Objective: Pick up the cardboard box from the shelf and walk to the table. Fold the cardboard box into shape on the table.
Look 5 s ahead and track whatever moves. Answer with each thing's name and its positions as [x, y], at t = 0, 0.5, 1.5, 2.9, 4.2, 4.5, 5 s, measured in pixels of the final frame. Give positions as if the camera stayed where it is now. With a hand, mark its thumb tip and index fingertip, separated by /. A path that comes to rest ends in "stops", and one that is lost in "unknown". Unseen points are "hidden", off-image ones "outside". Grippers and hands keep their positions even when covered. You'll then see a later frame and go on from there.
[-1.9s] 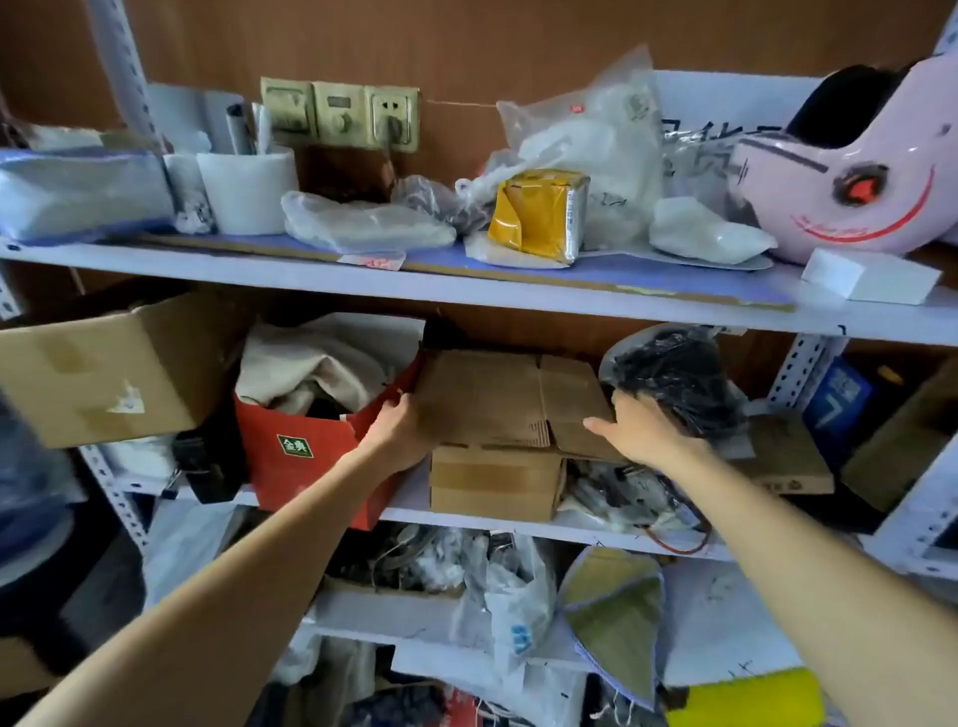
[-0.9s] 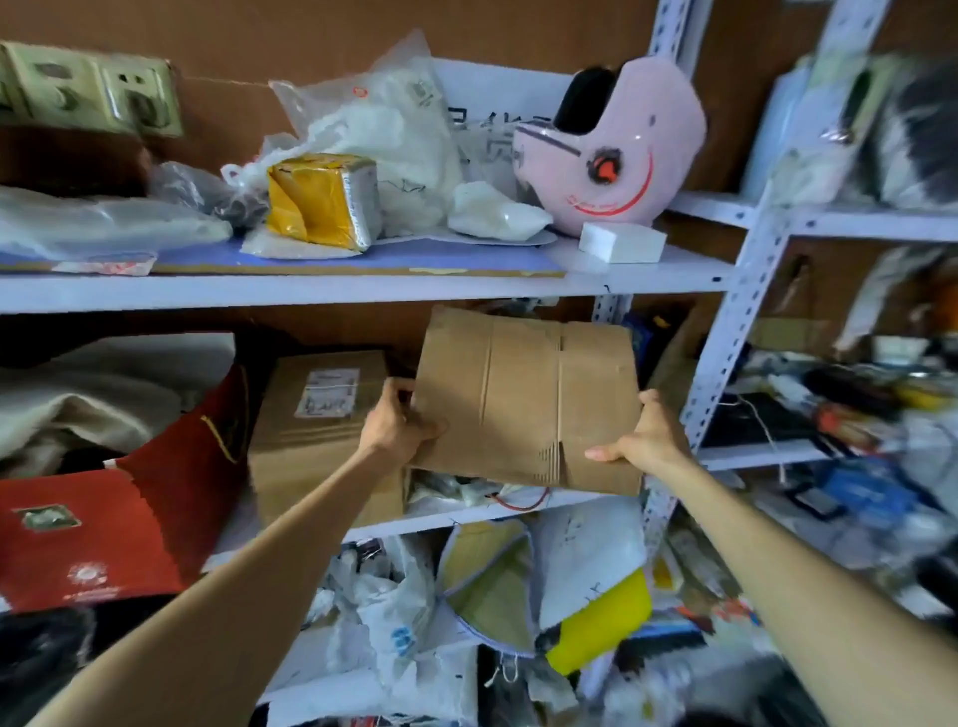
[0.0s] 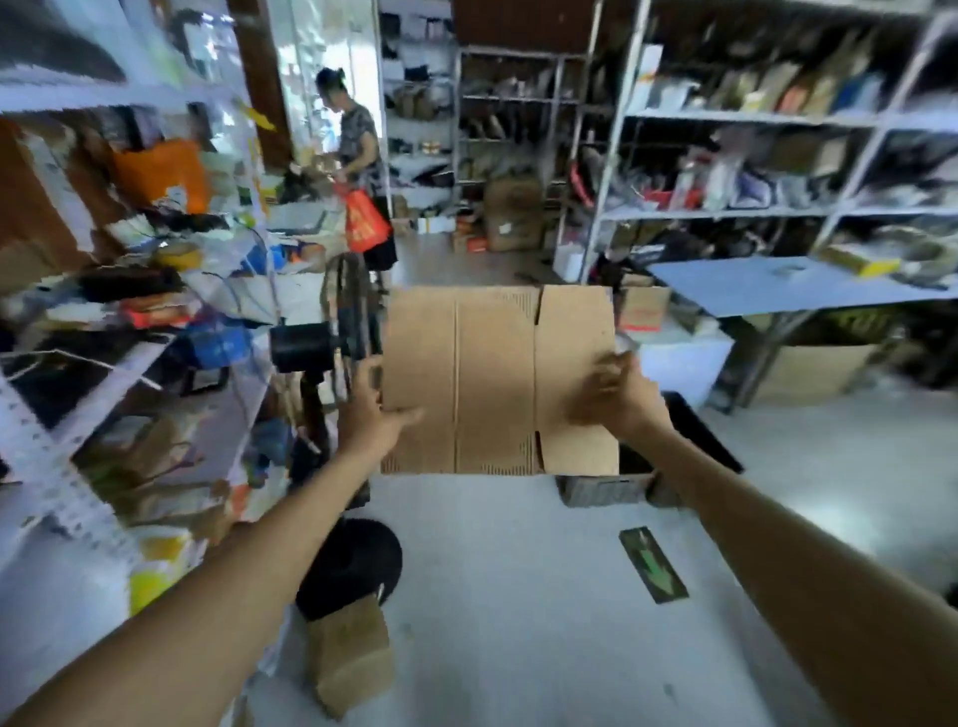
small brown cardboard box: [498, 381] [851, 474] [899, 336] [917, 257] [791, 242] stops
left hand: [425, 414]/[391, 367] [753, 447]/[732, 407] [845, 318]/[824, 304] [881, 253]/[863, 253] [777, 244]/[766, 244] [772, 244]/[760, 243] [778, 248]/[765, 237]
right hand: [569, 411]/[605, 367] [941, 538]/outside [955, 369]/outside [952, 260]/outside [813, 245]/[805, 237] [801, 245]/[795, 241] [799, 244]/[787, 240]

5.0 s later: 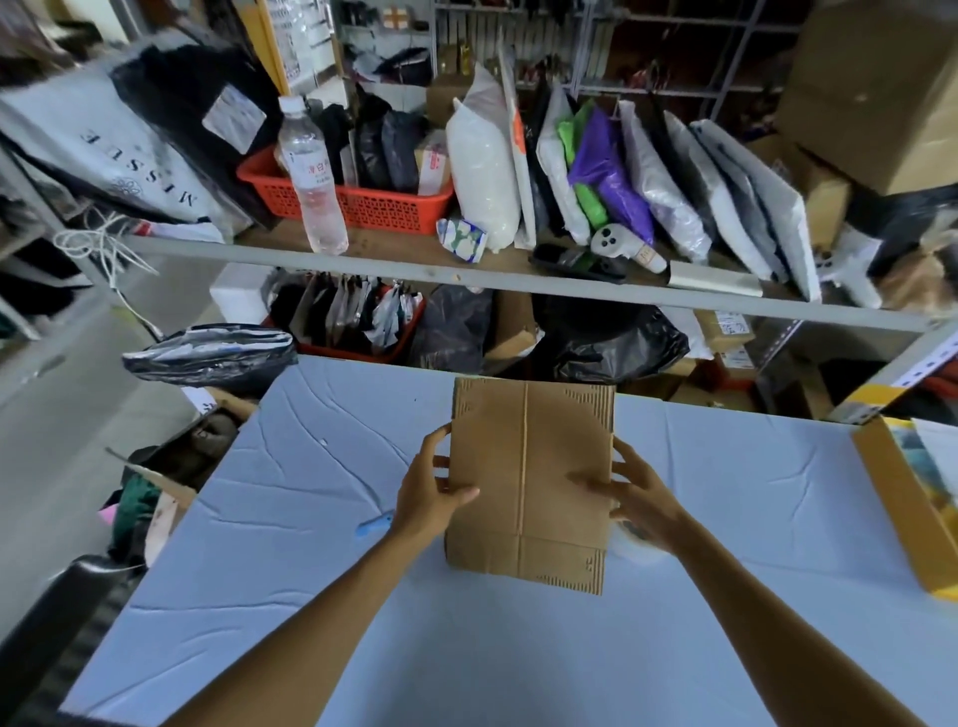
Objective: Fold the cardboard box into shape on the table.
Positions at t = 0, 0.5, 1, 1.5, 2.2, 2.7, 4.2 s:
left hand: [483, 485]/[456, 427] [482, 462]/[451, 410] [487, 469]/[454, 419] [477, 449]/[470, 450] [491, 460]/[472, 400] [487, 457]/[469, 450] [481, 447]/[473, 429]
right hand: [576, 491]/[590, 436] [568, 490]/[592, 429] [584, 460]/[592, 422] [596, 463]/[593, 454] [598, 476]/[611, 407] [594, 469]/[606, 461] [588, 458]/[594, 443]

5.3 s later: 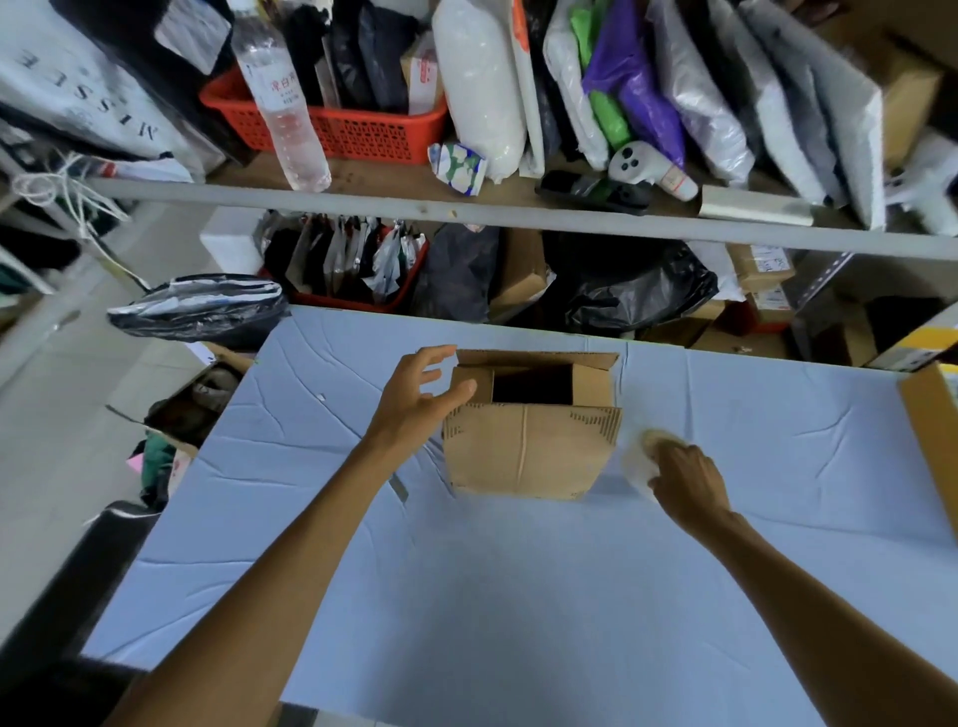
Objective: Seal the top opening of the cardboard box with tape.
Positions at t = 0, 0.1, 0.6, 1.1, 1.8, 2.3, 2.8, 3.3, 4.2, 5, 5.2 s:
roll of clear packing tape: [656, 463] [670, 435] [653, 382] [594, 411] [618, 360] [595, 347] [618, 354] [699, 390] [689, 413] [669, 417] [671, 419]
left hand: [469, 376]/[458, 344] [474, 362]/[465, 332] [557, 323]/[601, 247] [534, 346]/[539, 332] [485, 306]/[488, 302] [486, 296]/[492, 291] [472, 315]/[470, 320] [429, 323]/[428, 324] [446, 391]/[431, 376] [431, 397]/[423, 402] [443, 403]/[434, 400]
right hand: [664, 474]/[658, 444] [693, 446]/[682, 417] [682, 326]/[679, 355] [607, 320]/[585, 352] [690, 349]/[642, 303] [593, 400]/[623, 339] [658, 354]/[637, 333] [649, 392]/[698, 381] [638, 396]/[692, 401] [622, 403]/[672, 412] [624, 407]/[678, 416]

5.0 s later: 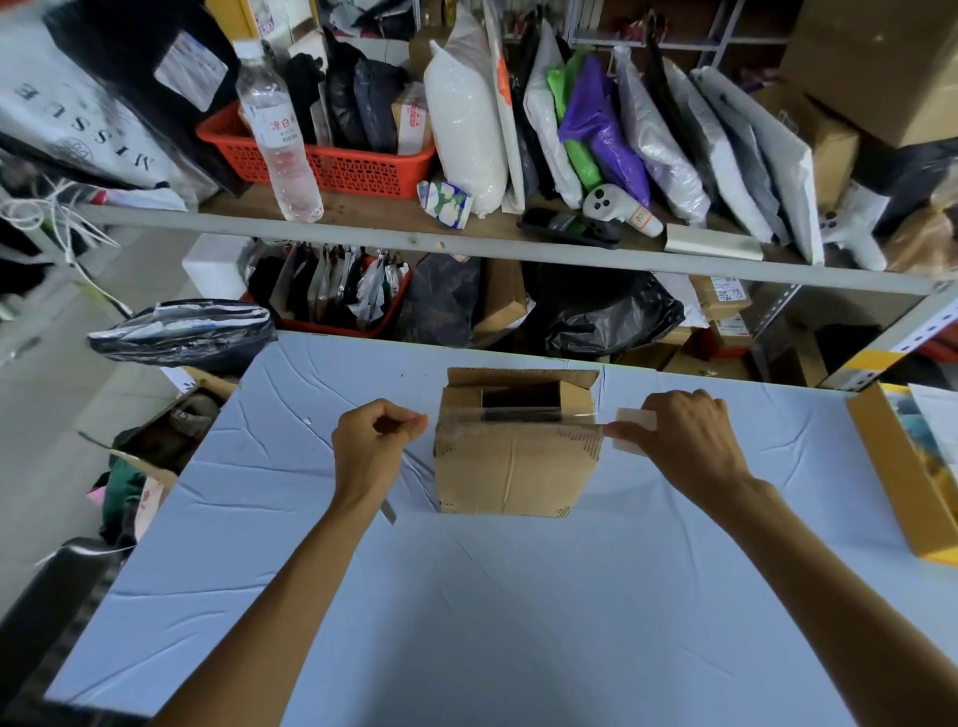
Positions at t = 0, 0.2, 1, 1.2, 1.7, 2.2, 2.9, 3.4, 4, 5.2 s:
roll of clear packing tape: [647, 430] [649, 433] [645, 429] [643, 429] [642, 430] [635, 431] [637, 429] [637, 413] stops
left hand: [424, 416]/[418, 420] [437, 421]/[428, 418] [443, 424]/[414, 370] [448, 423]/[428, 376] [447, 426]/[415, 362] [445, 429]/[438, 375] [453, 408]/[448, 398] [457, 407]/[445, 396] [454, 408]/[450, 384] [454, 404]/[434, 371]
right hand: [604, 418]/[649, 426] [606, 422]/[655, 430] [594, 423]/[617, 343] [593, 424]/[603, 346] [592, 424]/[589, 365] [593, 425]/[590, 408] [585, 409]/[588, 405] [591, 394]/[591, 385] [601, 399]/[592, 385] [592, 399]/[594, 396]

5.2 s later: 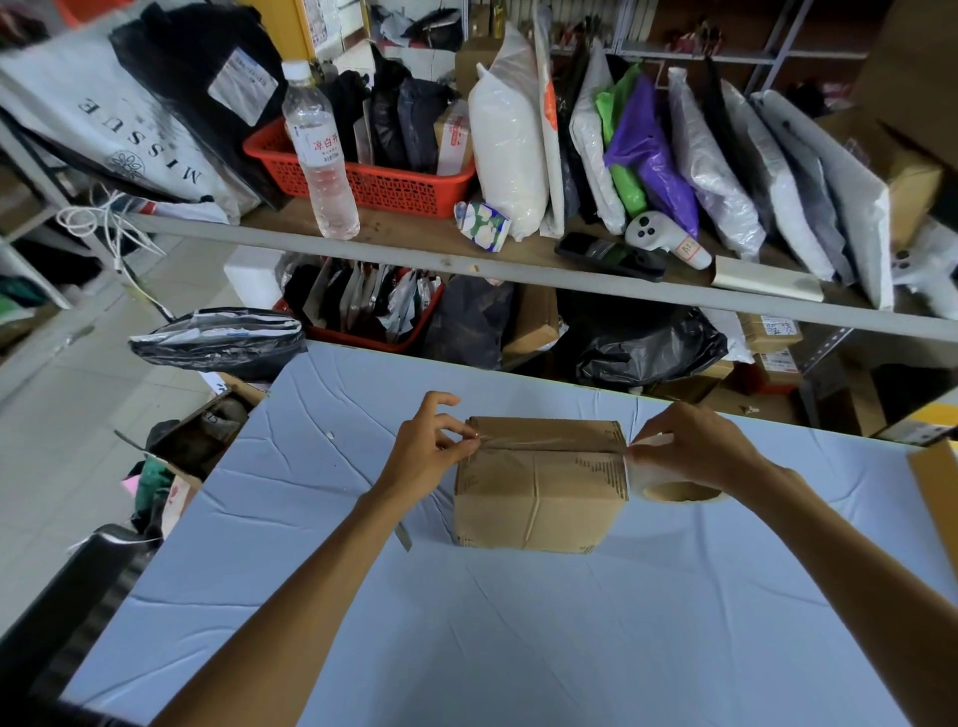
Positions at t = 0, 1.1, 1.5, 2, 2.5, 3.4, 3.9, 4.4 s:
small brown cardboard box: [540, 483] [544, 483] [544, 481] [542, 481] [541, 480] [527, 478] stops
roll of clear packing tape: [675, 472] [670, 474] [669, 476] [666, 476] [667, 478] [647, 493] [650, 484] [658, 496]
left hand: [479, 441]/[460, 402] [481, 445]/[447, 419] [468, 447]/[465, 447] [460, 444]/[443, 434] [483, 429]/[469, 445] [489, 458]/[535, 426] [570, 469]/[579, 454] [590, 474]/[596, 451]
right hand: [626, 446]/[628, 442] [620, 438]/[632, 441] [618, 442]/[634, 446] [617, 444]/[632, 449] [617, 444]/[634, 448] [604, 449]/[621, 460] [628, 465]/[621, 449] [627, 473]/[624, 461]

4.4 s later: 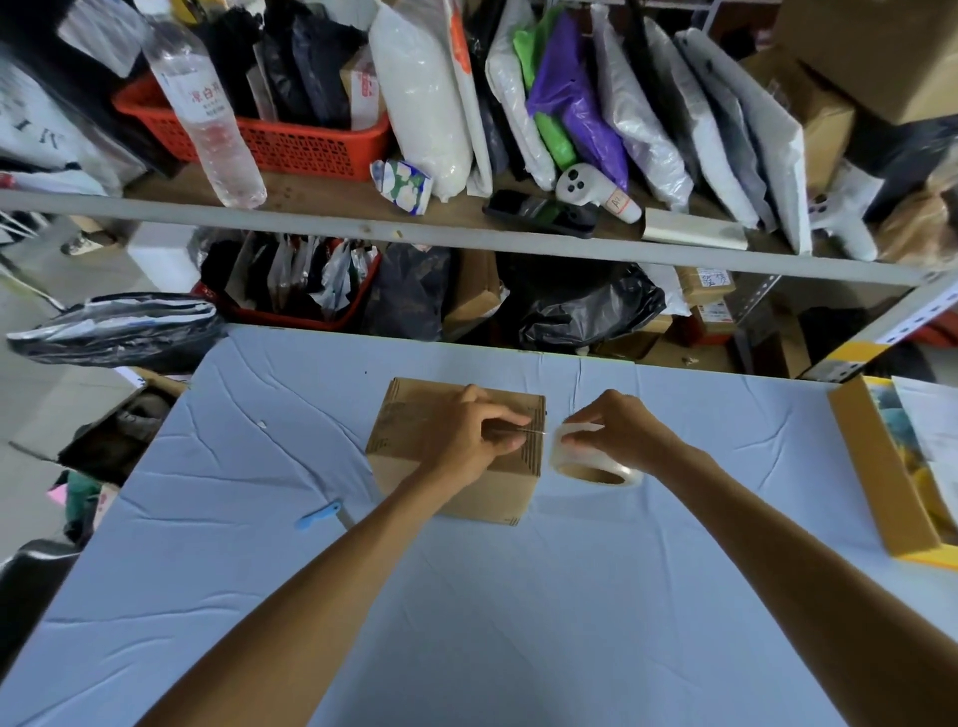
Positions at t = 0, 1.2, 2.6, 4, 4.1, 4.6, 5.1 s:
small brown cardboard box: [457, 450] [451, 429] [435, 409] stops
roll of clear packing tape: [594, 456] [615, 505] [567, 542] [568, 530] [568, 526] [571, 526] [579, 518]
small blue-handled knife: [323, 514] [323, 514] hidden [336, 540] [338, 544] [402, 519] [462, 469]
left hand: [526, 440]/[531, 417] [525, 460]/[529, 424] [474, 445]/[499, 406] [355, 539]/[343, 529] [356, 542]/[345, 532] [417, 508]/[411, 521] [466, 454]/[454, 483]
right hand: [564, 435]/[562, 424] [564, 476]/[582, 465] [538, 499]/[538, 499] [530, 487]/[531, 486] [529, 483]/[532, 481] [530, 481]/[535, 482] [541, 476]/[545, 474]

